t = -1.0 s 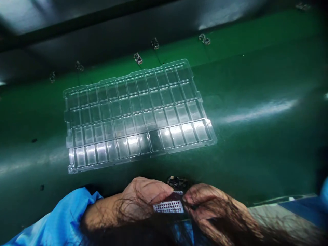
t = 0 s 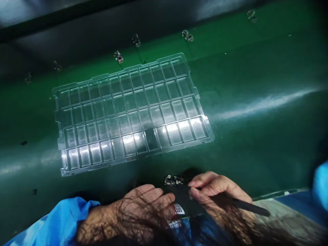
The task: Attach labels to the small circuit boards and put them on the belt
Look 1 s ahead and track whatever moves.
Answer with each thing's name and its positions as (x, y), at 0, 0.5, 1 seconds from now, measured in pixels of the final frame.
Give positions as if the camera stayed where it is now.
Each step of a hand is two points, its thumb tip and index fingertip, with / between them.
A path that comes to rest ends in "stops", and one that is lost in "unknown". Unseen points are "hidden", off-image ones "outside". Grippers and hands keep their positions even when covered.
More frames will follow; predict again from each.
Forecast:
black tweezers: (231, 201) (228, 203) (223, 200)
left hand: (169, 223)/(176, 209) (165, 212)/(173, 199) (168, 215)/(173, 198)

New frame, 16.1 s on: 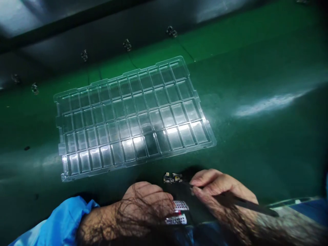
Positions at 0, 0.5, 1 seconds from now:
black tweezers: (233, 200) (222, 197) (219, 198)
left hand: (169, 219)/(177, 208) (166, 217)/(173, 197) (166, 216)/(173, 197)
right hand: (195, 189)/(205, 195) (186, 185)/(193, 192) (185, 186)/(192, 194)

